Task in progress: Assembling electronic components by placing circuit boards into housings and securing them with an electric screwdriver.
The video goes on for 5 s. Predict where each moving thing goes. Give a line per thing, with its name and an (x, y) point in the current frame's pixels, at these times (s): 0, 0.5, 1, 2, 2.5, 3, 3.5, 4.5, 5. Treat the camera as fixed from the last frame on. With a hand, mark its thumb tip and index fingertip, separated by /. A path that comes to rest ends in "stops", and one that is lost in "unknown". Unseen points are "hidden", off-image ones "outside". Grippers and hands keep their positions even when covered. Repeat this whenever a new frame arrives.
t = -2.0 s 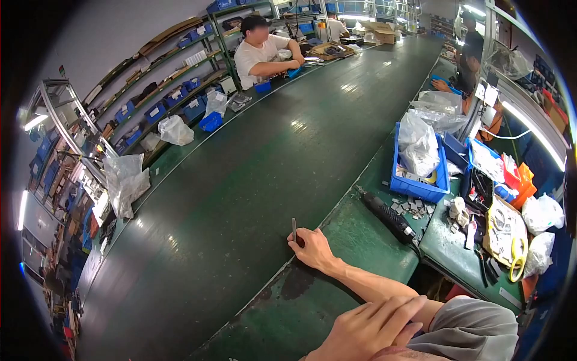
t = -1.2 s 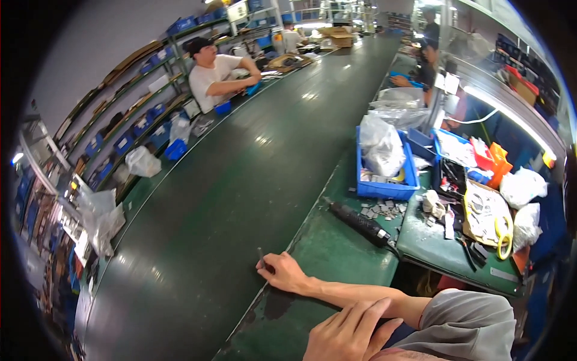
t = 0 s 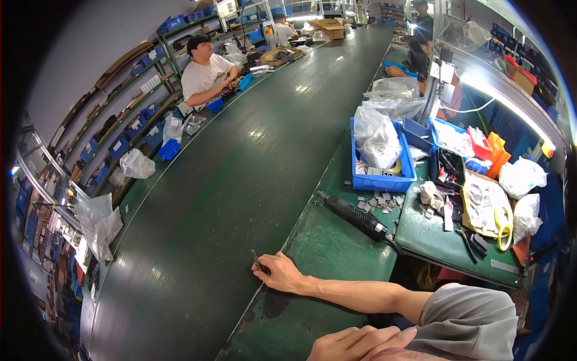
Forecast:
metal tweezers: (256, 261) (257, 262) (259, 260) (261, 248) (256, 244) (258, 249) (261, 247) hidden hidden
left hand: (392, 354)/(394, 338) (391, 354)/(396, 335) (391, 346)/(395, 325) (394, 336)/(395, 322) (386, 313)/(383, 301) (384, 312)/(381, 301) (384, 311)/(381, 300) (383, 312)/(380, 293) (330, 287)/(325, 285)
right hand: (254, 273)/(255, 269) (256, 275)/(256, 272) (258, 274)/(258, 269) (255, 261)/(256, 255) (255, 259)/(256, 255) (255, 259)/(254, 255) (257, 255)/(255, 253) (258, 250)/(255, 246) (263, 237)/(259, 233)

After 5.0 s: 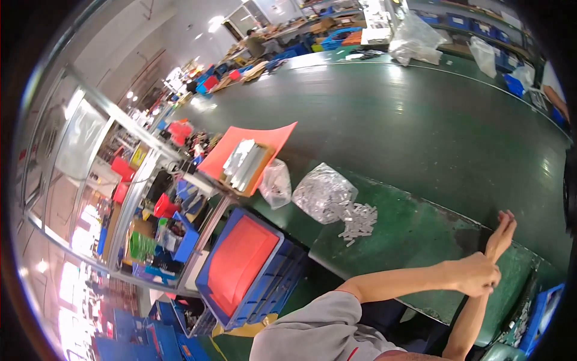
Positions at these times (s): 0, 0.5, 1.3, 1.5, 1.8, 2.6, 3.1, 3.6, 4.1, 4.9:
metal tweezers: hidden hidden (427, 313) (424, 329) (431, 329) (471, 343) (477, 345) (499, 303) (494, 306) (501, 298)
left hand: (484, 291)/(484, 286) (443, 255)/(441, 251) (440, 252)/(439, 248) (427, 249)/(426, 247) (428, 252)/(426, 249) (434, 249)/(432, 246) (434, 249)/(432, 247) stops
right hand: (507, 218)/(507, 213) (506, 209)/(505, 203) (422, 319)/(412, 318) (411, 332)/(410, 327) (421, 332)/(419, 329) (460, 346)/(446, 352) (464, 348)/(450, 351) (486, 309)/(479, 315) (482, 311)/(476, 315) (487, 305)/(482, 302)

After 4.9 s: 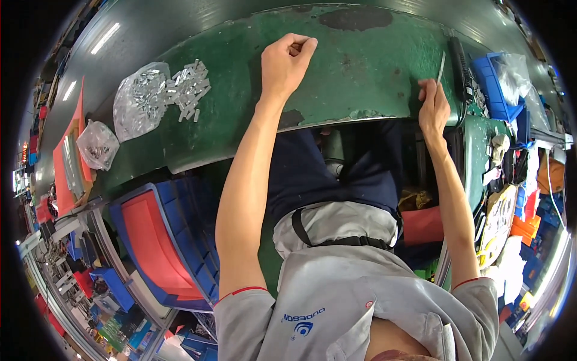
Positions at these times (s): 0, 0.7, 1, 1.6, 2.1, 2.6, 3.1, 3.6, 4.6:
metal tweezers: (441, 70) hidden hidden hidden (362, 5) outside outside outside outside
left hand: (311, 41)/(307, 44) (336, 168)/(346, 174) (285, 155)/(285, 152) (201, 193)/(201, 188) (305, 144)/(309, 122) (388, 46)/(396, 23) (464, 35)/(455, 24) (496, 31)/(494, 14) (466, 75)/(462, 61)
right hand: (429, 83)/(419, 84) (398, 29)/(376, 27) (381, 22)/(373, 31) (376, 27)/(369, 36) (363, 19)/(356, 28) outside/(353, 2) outside/(350, 6) outside/(361, 3) outside/(361, 3)

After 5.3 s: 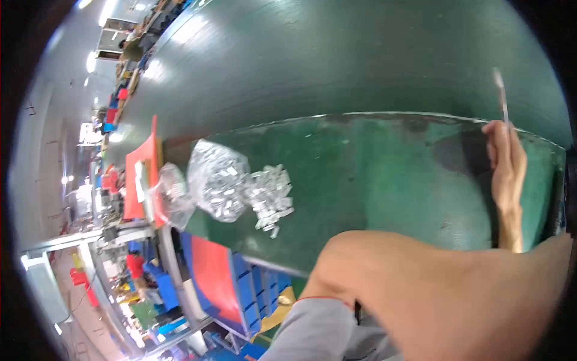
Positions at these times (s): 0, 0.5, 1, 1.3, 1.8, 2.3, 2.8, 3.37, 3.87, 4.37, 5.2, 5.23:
metal tweezers: (503, 101) (499, 107) (487, 95) (489, 105) (490, 94) (493, 92) (498, 92) (502, 94) (492, 86) (504, 95) (497, 96) (497, 96)
left hand: (518, 264)/(523, 249) (545, 279)/(549, 264) unknown
right hand: (498, 125)/(484, 132) (496, 133)/(483, 139) (487, 120)/(476, 126) (491, 127)/(478, 130) (494, 117)/(476, 120) (497, 117)/(481, 123) (498, 113)/(486, 104) (502, 114)/(485, 120) (498, 112)/(480, 114) (500, 113)/(489, 101) (498, 114)/(486, 111) (498, 114)/(486, 111)

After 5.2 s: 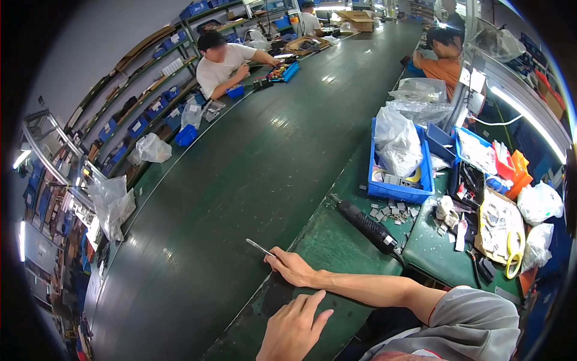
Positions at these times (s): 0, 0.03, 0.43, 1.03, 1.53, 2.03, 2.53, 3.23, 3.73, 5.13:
metal tweezers: (261, 249) (261, 249) (262, 244) (273, 237) (294, 249) (289, 253) (290, 247) (274, 264) (276, 272) (249, 325)
left hand: (324, 314)/(317, 295) (324, 314)/(318, 295) (328, 314)/(320, 299) (329, 323)/(320, 305) (302, 298)/(298, 297) (285, 294)/(295, 295) (275, 297)/(288, 298) (256, 304)/(269, 306) (255, 302)/(268, 305) (222, 321)/(236, 308)
right hand: (268, 259)/(266, 261) (268, 259)/(267, 261) (270, 253)/(271, 256) (281, 247)/(281, 251) (299, 258)/(299, 262) (298, 265)/(300, 263) (298, 259)/(298, 262) (281, 275)/(282, 273) (283, 281)/(285, 280) (294, 290)/(290, 280)

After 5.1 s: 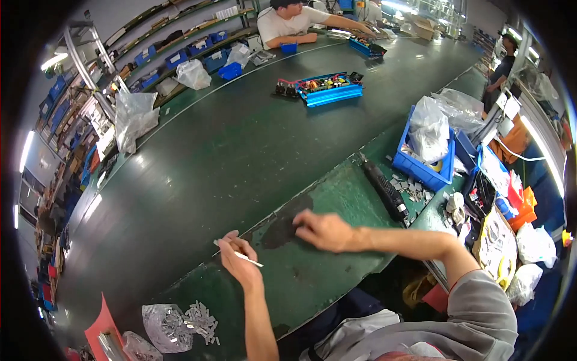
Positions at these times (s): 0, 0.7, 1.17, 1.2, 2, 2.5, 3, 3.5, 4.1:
metal tweezers: (242, 256) (219, 251) (220, 251) (221, 250) (208, 255) (202, 255) (205, 259) (214, 266) hidden
blue housing with circuit board and wired end panels: (329, 89) (318, 94) (319, 94) (318, 96) (285, 241) (281, 258) (281, 258) (282, 262) (272, 270)
left hand: (216, 242)/(235, 234) (214, 254)/(237, 256) (218, 250)/(241, 251) (218, 249)/(241, 250) (195, 240)/(206, 234) (207, 244)/(215, 250) (206, 247)/(208, 261) (218, 260)/(229, 255) (248, 287)/(231, 262)
right hand: (300, 232)/(298, 222) (321, 92)/(326, 97) (322, 94)/(327, 91) (322, 96)/(326, 94) (296, 207)/(281, 197) (291, 206)/(283, 200) (370, 238)/(369, 226) (369, 205)/(366, 197) (235, 253)/(210, 248)

